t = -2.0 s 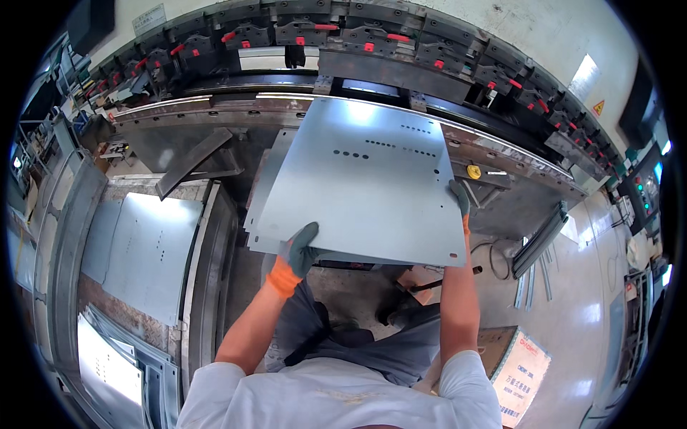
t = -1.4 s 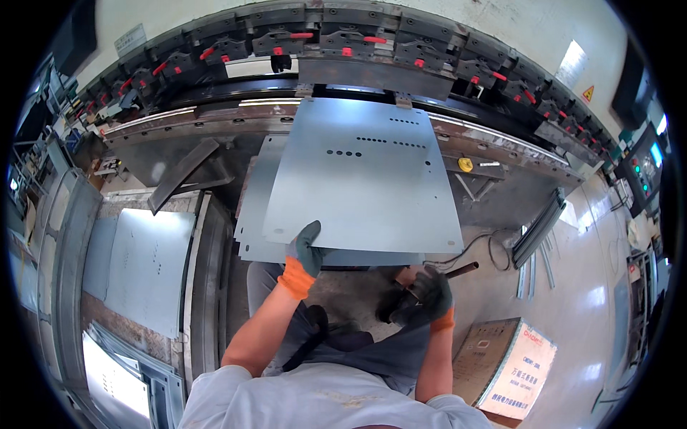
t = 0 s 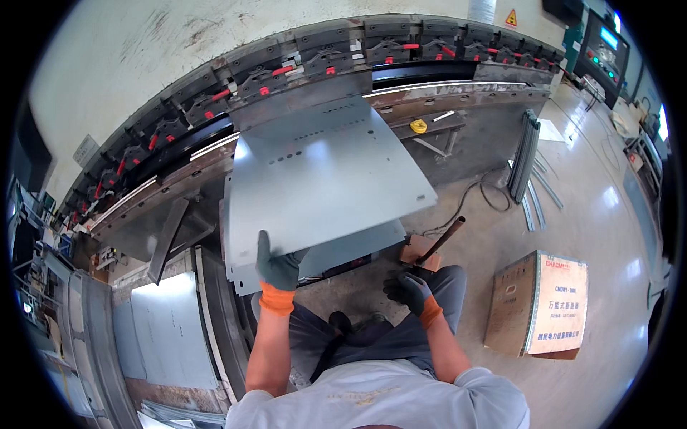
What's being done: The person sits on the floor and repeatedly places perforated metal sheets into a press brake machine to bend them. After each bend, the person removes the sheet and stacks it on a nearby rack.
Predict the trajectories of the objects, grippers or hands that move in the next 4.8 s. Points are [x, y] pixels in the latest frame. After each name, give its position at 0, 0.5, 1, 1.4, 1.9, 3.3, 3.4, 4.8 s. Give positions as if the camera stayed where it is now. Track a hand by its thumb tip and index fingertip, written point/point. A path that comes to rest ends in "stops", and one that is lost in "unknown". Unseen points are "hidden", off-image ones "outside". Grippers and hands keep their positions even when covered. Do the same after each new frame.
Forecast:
perforated metal sheet: [322, 172] [293, 88] [280, 88] [292, 87] [288, 88] [313, 177] [317, 176] [310, 168]
left hand: [260, 235]/[275, 217] [232, 197]/[276, 181] [150, 115]/[199, 119] [174, 116]/[212, 115] [183, 119]/[210, 115] [267, 241]/[264, 233] [270, 238]/[267, 230] [270, 225]/[273, 219]
right hand: [404, 277]/[393, 273] [408, 286]/[397, 283] [405, 288]/[395, 285] [410, 289]/[399, 287] [403, 290]/[392, 289] [405, 204]/[403, 190] [404, 200]/[402, 188] [408, 184]/[404, 175]

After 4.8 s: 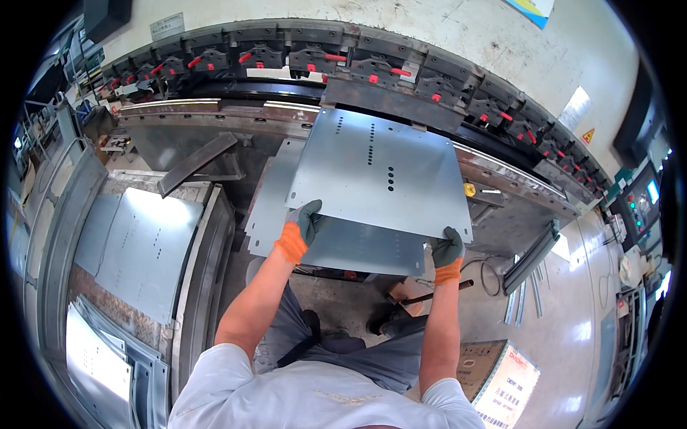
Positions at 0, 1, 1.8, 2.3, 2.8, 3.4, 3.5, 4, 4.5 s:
perforated metal sheet: [383, 174] [393, 143] [411, 111] [420, 115] [410, 112] [430, 220] [432, 222] [374, 196] [371, 181]
left hand: [316, 202]/[321, 199] [323, 197]/[341, 194] [282, 84]/[322, 105] [303, 89]/[322, 91] [309, 96]/[320, 96] [358, 220]/[373, 220] [353, 195]/[367, 198] [273, 222]/[286, 216] [293, 214]/[305, 207]
right hand: [449, 231]/[449, 221] [475, 258]/[450, 243] [415, 310]/[404, 307] [418, 312]/[407, 307] [416, 312]/[403, 308] [431, 290]/[426, 280] [433, 297]/[435, 290] [435, 268]/[427, 261] [439, 239]/[435, 235]

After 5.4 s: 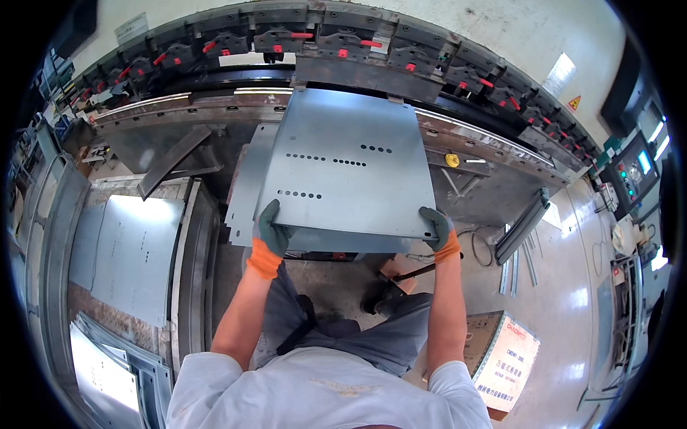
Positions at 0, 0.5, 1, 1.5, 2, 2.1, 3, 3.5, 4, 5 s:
perforated metal sheet: [349, 160] [347, 162] [354, 144] [380, 77] [375, 74] [373, 74] [363, 78] [413, 188] [400, 192] [356, 154]
left hand: [274, 202]/[283, 194] [274, 202]/[285, 194] [251, 165]/[284, 152] [235, 40]/[291, 59] [259, 39]/[299, 52] [259, 38]/[296, 50] [264, 53]/[294, 53] [344, 176]/[365, 179] [307, 196]/[316, 185] [294, 182]/[301, 178]
right hand: [426, 208]/[419, 205] [424, 212]/[419, 205] [465, 197]/[439, 189] [437, 270]/[416, 263] [404, 282]/[387, 279] [401, 284]/[385, 281] [380, 287]/[372, 278] [423, 277]/[439, 257] [460, 274]/[464, 257] [443, 204]/[440, 195]

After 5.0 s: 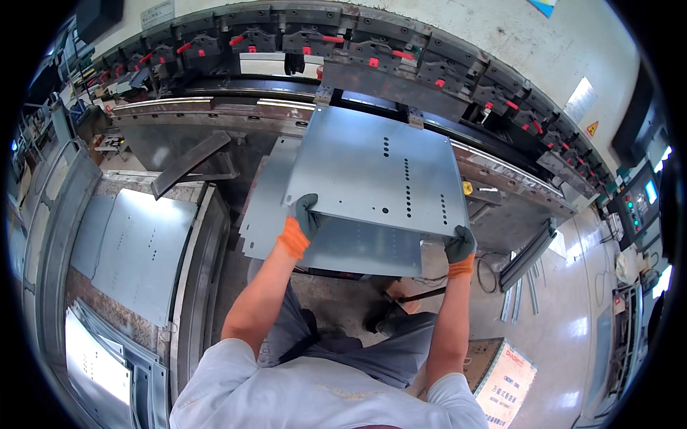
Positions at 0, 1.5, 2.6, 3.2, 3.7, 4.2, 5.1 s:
perforated metal sheet: [378, 172] [380, 166] [430, 111] [444, 120] [451, 120] [426, 117] [71, 377]
left hand: [313, 195]/[321, 191] [316, 189]/[323, 187] [443, 108]/[461, 69] [400, 94]/[416, 71] [394, 91]/[411, 67] [395, 110]/[401, 90] unknown
right hand: [460, 228]/[457, 219] [471, 224]/[467, 214] [420, 309]/[403, 306] [403, 307]/[392, 301] [409, 307]/[398, 302] [392, 320]/[392, 314] [360, 299]/[350, 297]

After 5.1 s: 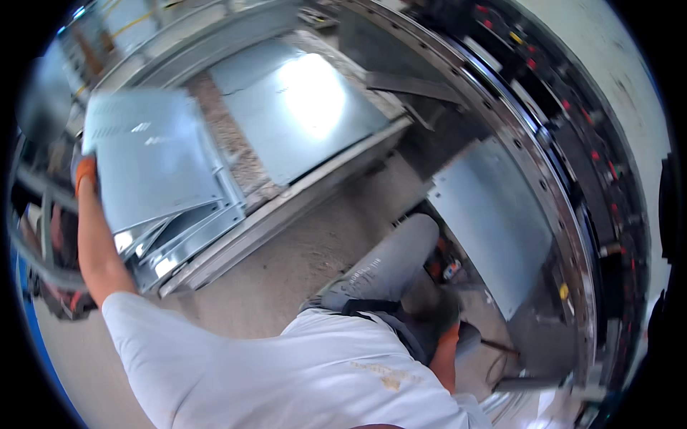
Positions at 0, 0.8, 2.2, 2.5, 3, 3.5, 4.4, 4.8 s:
perforated metal sheet: [148, 156] [214, 173] stops
perforated metal sheet: [494, 220] [495, 220] [539, 228] [542, 231] [550, 230] [552, 232] [622, 206] [609, 193]
left hand: [90, 149]/[85, 156] [283, 168]/[285, 164] [507, 226]/[509, 230] [513, 235]/[515, 237] [511, 233]/[512, 230] [509, 232]/[510, 235] [570, 199]/[573, 220] [562, 89]/[573, 137]
right hand: [450, 303]/[445, 295] [477, 252]/[465, 248] [571, 287]/[567, 276] [571, 300]/[567, 288] [498, 339]/[497, 328] [471, 329]/[466, 322] [466, 335]/[462, 327] [465, 338]/[461, 329]

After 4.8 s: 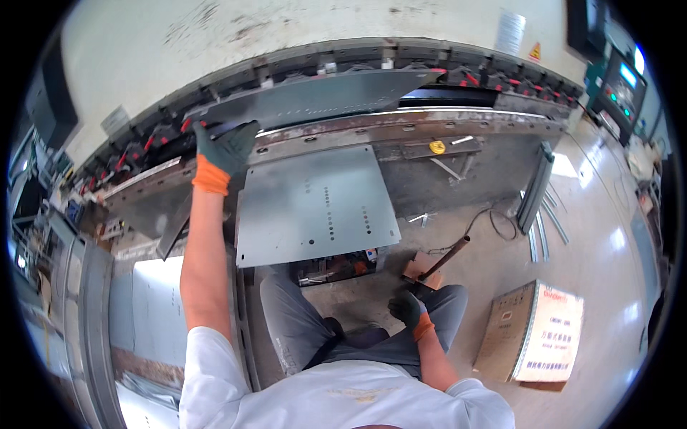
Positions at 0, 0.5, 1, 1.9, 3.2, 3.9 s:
perforated metal sheet: [317, 99] [328, 92] [323, 88] [356, 177] [338, 174] [335, 174]
left hand: [199, 121]/[250, 122] [245, 107]/[245, 94] [239, 102]/[246, 93] [300, 203]/[317, 198] [268, 216]/[280, 209] [274, 214]/[282, 209]
right hand: [408, 293]/[398, 293] [404, 295]/[393, 294] [401, 295]/[391, 294] [327, 268]/[344, 245] [427, 191]/[422, 181] [429, 191]/[423, 179]

